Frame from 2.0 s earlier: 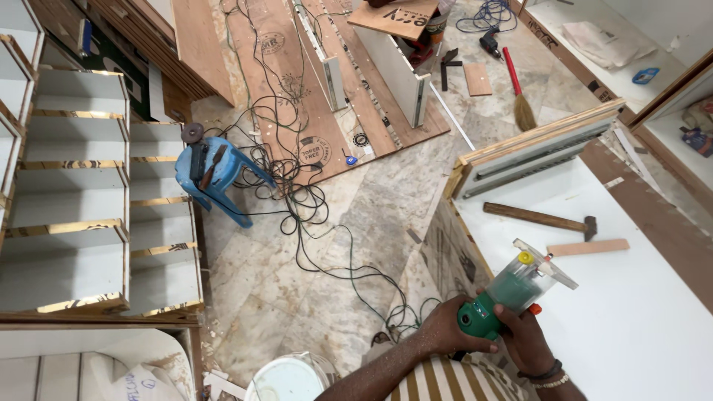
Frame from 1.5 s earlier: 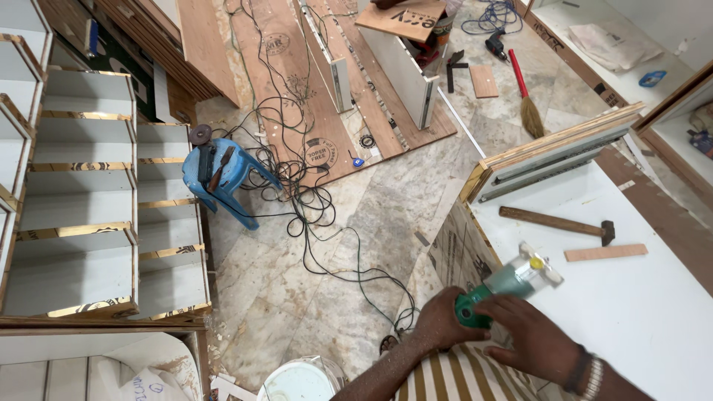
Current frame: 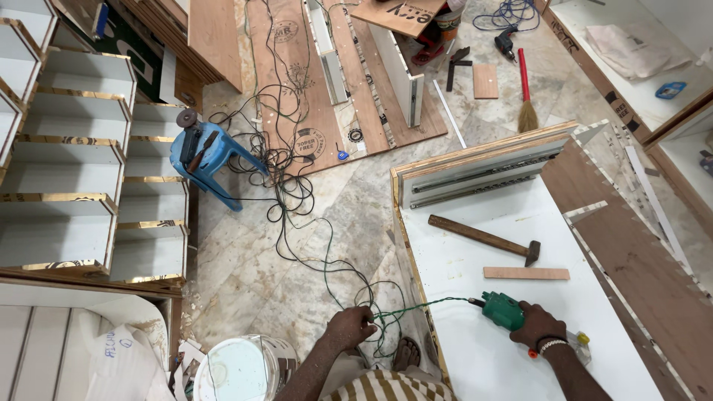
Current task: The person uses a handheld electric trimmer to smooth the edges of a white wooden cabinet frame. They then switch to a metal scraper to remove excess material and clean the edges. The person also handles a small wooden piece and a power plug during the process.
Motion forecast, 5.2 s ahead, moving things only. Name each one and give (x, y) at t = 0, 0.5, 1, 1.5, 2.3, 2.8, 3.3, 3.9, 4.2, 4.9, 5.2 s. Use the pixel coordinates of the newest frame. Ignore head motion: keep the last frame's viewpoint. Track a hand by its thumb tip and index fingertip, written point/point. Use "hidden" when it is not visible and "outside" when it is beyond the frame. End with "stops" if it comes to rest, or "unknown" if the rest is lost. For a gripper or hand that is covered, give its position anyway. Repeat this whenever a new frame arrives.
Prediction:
green electric trimmer: (526, 322) (528, 320) (532, 317) (536, 316) (537, 312) (537, 312) (537, 312) (537, 312) hidden hidden hidden
green power cord: (388, 314) (392, 317) (403, 314) (421, 297) (429, 310) (420, 298) (414, 291) (405, 287) (398, 297) hidden hidden
left hand: (374, 330)/(369, 322) (385, 332)/(379, 327) (401, 319)/(400, 320) (417, 301)/(417, 303) (426, 335)/(420, 326) (390, 286)/(392, 289) (398, 292)/(393, 278) (291, 264)/(298, 263) (235, 263)/(243, 263) (229, 225)/(231, 228) (206, 173)/(212, 176)
right hand: (515, 338)/(520, 306) (515, 334)/(521, 306) (511, 326)/(525, 297) (490, 313)/(510, 293) (463, 286)/(448, 285) (473, 277)/(439, 277) (419, 298)/(408, 300) (403, 268)/(406, 278) (373, 281)/(396, 285) (245, 176)/(247, 182) (249, 168)/(254, 176)

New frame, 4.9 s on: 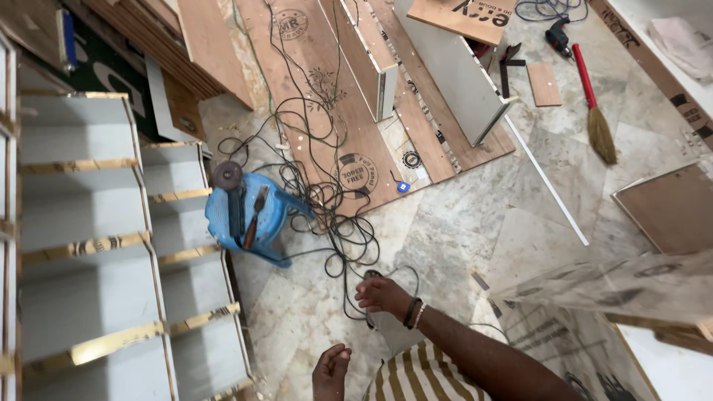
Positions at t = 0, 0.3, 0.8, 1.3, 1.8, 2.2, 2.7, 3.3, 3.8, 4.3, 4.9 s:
metal scraper with wooden handle: (255, 217) (255, 217) (255, 217) (258, 228) (261, 218) (297, 235) (366, 296) (323, 327) (294, 359) (302, 367) (320, 345)
left hand: (346, 350)/(341, 346) (306, 294)/(307, 289) (275, 255)/(269, 259) (264, 245)/(258, 249) (270, 239)/(262, 243) (304, 257)/(306, 253) (321, 312)/(333, 303) (329, 293)/(334, 298) (301, 311)/(322, 294) (317, 321)/(325, 310) (294, 255)/(304, 271)
right hand: (362, 287)/(360, 291) (344, 262)/(351, 270) (364, 231)/(360, 236) (350, 256)/(358, 261) (344, 283)/(349, 288) (326, 281)/(330, 278) (364, 302)/(362, 298) (324, 334)/(326, 335) (309, 343)/(311, 342) (319, 349)/(323, 345) (312, 347)/(316, 342)

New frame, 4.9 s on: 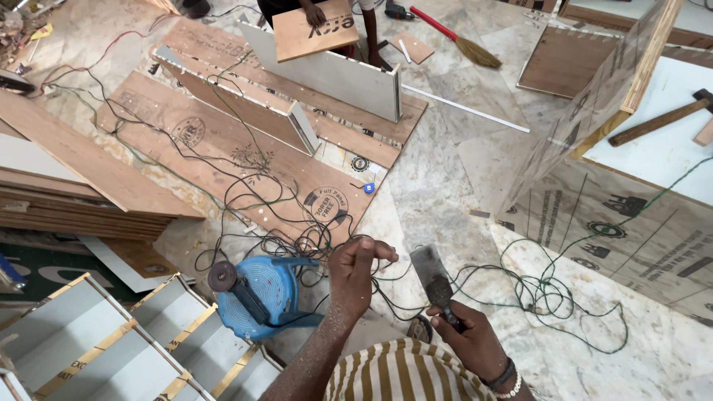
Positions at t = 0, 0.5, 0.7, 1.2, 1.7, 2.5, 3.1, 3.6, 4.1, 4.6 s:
metal scraper with wooden handle: (443, 303) (441, 305) (439, 303) (443, 304) (440, 297) (416, 303) (377, 265) (309, 205) (282, 193) (322, 177)
left hand: (375, 241)/(390, 250) (431, 274)/(429, 250) (427, 270)/(426, 248) (420, 265)/(415, 264) (405, 259)/(408, 259) (391, 264)/(397, 255) (365, 243)/(384, 251) (285, 178)/(305, 183) (278, 181)/(287, 186) (323, 172)/(330, 177)
right hand: (434, 320)/(432, 316) (432, 325)/(428, 318) (431, 322)/(427, 315) (439, 324)/(437, 318) (438, 321)/(435, 315) (416, 325)/(413, 321) (386, 297)/(389, 293) (347, 239)/(345, 230) (391, 124)/(394, 122) (384, 113)/(393, 117)

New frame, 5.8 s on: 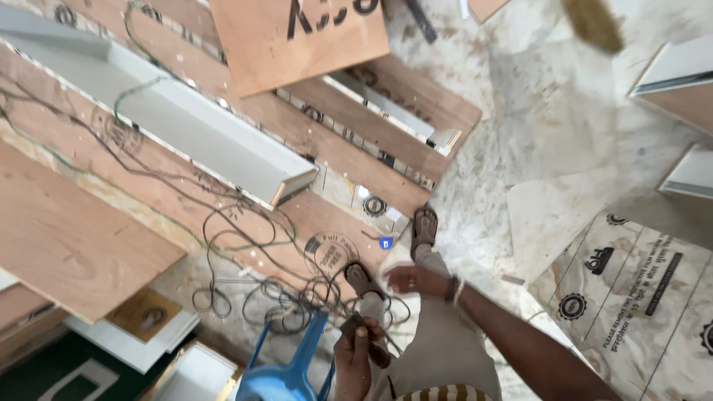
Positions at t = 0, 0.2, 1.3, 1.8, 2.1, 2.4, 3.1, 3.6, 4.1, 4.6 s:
metal scraper with wooden handle: (365, 341) (367, 325) (389, 348) outside outside outside outside outside outside outside
left hand: (361, 326)/(374, 324) (353, 311)/(376, 308) (334, 322)/(340, 318) outside outside (536, 391)/(531, 383) outside outside outside outside
right hand: (396, 291)/(383, 276) (386, 368)/(374, 344) (402, 383)/(408, 375) outside outside outside outside outside outside outside

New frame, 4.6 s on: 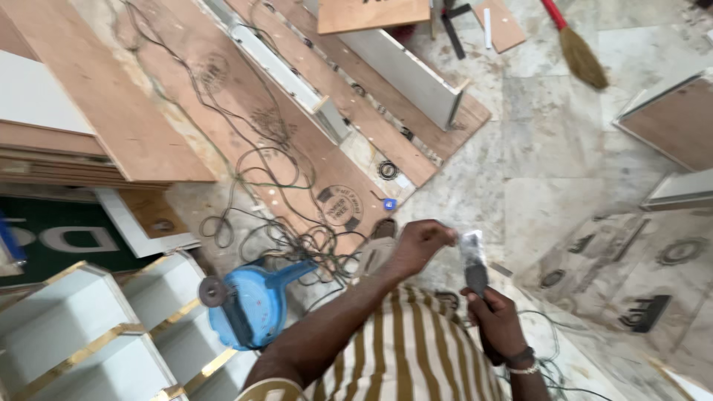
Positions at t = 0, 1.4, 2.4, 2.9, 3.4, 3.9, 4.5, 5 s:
metal scraper with wooden handle: (478, 286) (669, 172) (647, 147) (640, 148) (647, 143) (655, 140) (659, 138) (699, 202)
left hand: (449, 234)/(448, 241) (611, 84)/(597, 86) (620, 49)/(607, 50) (621, 43)/(613, 38) (623, 39)/(612, 40) (597, 52)/(595, 58) (622, 49)/(610, 64) (647, 170)/(647, 179)
right hand: (470, 296)/(463, 295) (660, 169)/(643, 173) (640, 141)/(630, 144) (633, 140)/(623, 145) (639, 135)/(630, 140) (647, 133)/(637, 137) (648, 131)/(641, 133) (695, 191)/(685, 192)

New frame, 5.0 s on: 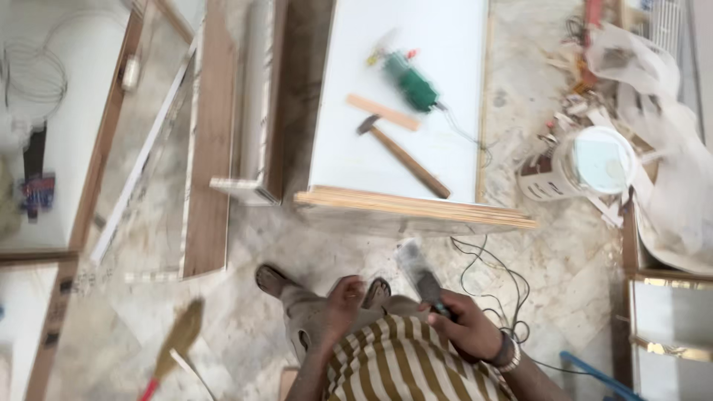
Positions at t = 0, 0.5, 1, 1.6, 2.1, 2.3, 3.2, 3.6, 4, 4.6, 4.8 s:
metal scraper with wooden handle: (431, 293) (591, 251) (648, 156) (660, 54) (658, 56) (665, 62) outside (546, 11) (537, 18) (522, 35) (526, 29)
left hand: (362, 289)/(366, 276) (494, 146)/(476, 136) (483, 126)/(469, 122) (560, 87)/(550, 77) (640, 29)/(634, 45) (554, 45)/(539, 44) (522, 77)/(520, 85) (529, 28)/(552, 25) (521, 38)/(535, 38) (512, 53)/(532, 48) (511, 48)/(530, 44)
right hand: (429, 316)/(423, 309) (578, 256)/(565, 255) (644, 162)/(627, 158) (670, 48)/(636, 55) (659, 69)/(635, 76) (670, 66)/(656, 70) outside/(546, 8) outside/(536, 15) outside/(527, 19) (539, 10)/(515, 28) (538, 12)/(517, 31)

